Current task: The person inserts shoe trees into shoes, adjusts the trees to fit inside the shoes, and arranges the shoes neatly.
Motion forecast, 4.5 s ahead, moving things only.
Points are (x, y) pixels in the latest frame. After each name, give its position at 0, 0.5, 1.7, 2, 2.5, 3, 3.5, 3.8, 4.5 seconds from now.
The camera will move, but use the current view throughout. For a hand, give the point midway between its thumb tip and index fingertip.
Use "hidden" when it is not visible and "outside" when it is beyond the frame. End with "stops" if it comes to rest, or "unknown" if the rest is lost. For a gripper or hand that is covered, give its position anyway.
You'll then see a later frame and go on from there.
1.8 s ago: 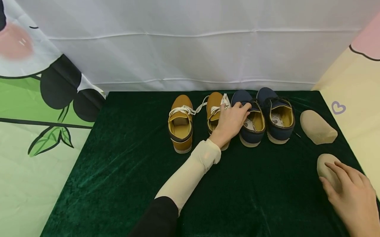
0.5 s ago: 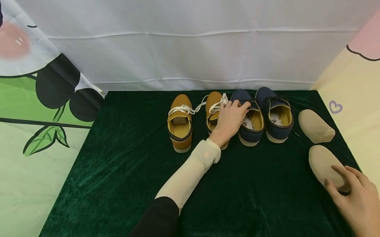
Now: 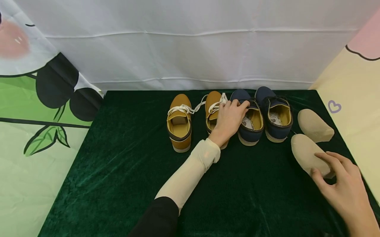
beige shoe tree: (311, 155) (299, 147) (262, 130) (258, 125) (255, 122) (254, 119) (252, 117) (252, 116) (258, 117)
left hand: (243, 107) (242, 108) (243, 107) (243, 107) (243, 107) (243, 107) (243, 107) (243, 107) (251, 107)
right hand: (308, 162) (298, 152) (260, 132) (256, 126) (253, 119) (251, 117) (247, 114) (246, 112) (257, 126)

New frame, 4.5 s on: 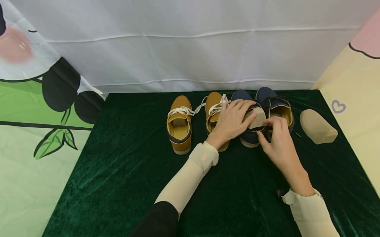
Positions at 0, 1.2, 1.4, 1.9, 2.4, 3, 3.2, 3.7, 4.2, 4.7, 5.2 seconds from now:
left hand: (250, 108) (251, 115) (250, 117) (251, 118) (252, 117) (249, 112) (248, 111) (247, 109) (248, 104) stops
right hand: (256, 127) (251, 135) stops

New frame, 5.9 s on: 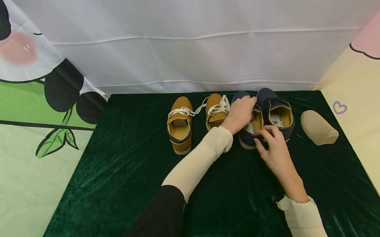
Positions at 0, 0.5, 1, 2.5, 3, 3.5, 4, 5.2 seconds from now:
beige shoe tree: (319, 128) (319, 128) (319, 128) (314, 125) (315, 126) (316, 126) (315, 123) (293, 124)
left hand: (248, 105) (252, 104) (269, 107) (267, 107) stops
right hand: (249, 138) (252, 137) (265, 136) (305, 130) (309, 135) (310, 134) (314, 131) (292, 127)

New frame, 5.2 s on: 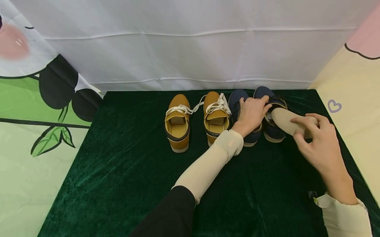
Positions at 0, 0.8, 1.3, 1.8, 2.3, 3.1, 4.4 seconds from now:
beige shoe tree: (290, 122) (283, 117) (281, 114) (278, 114) (280, 114) (277, 115) (273, 113)
right hand: (289, 126) (283, 115) (279, 111) (274, 111) (276, 114) (272, 122) (269, 106)

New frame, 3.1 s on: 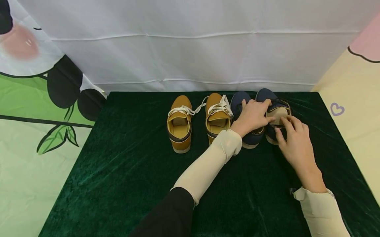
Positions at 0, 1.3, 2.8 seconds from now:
right hand: (273, 123) (271, 108) (274, 106)

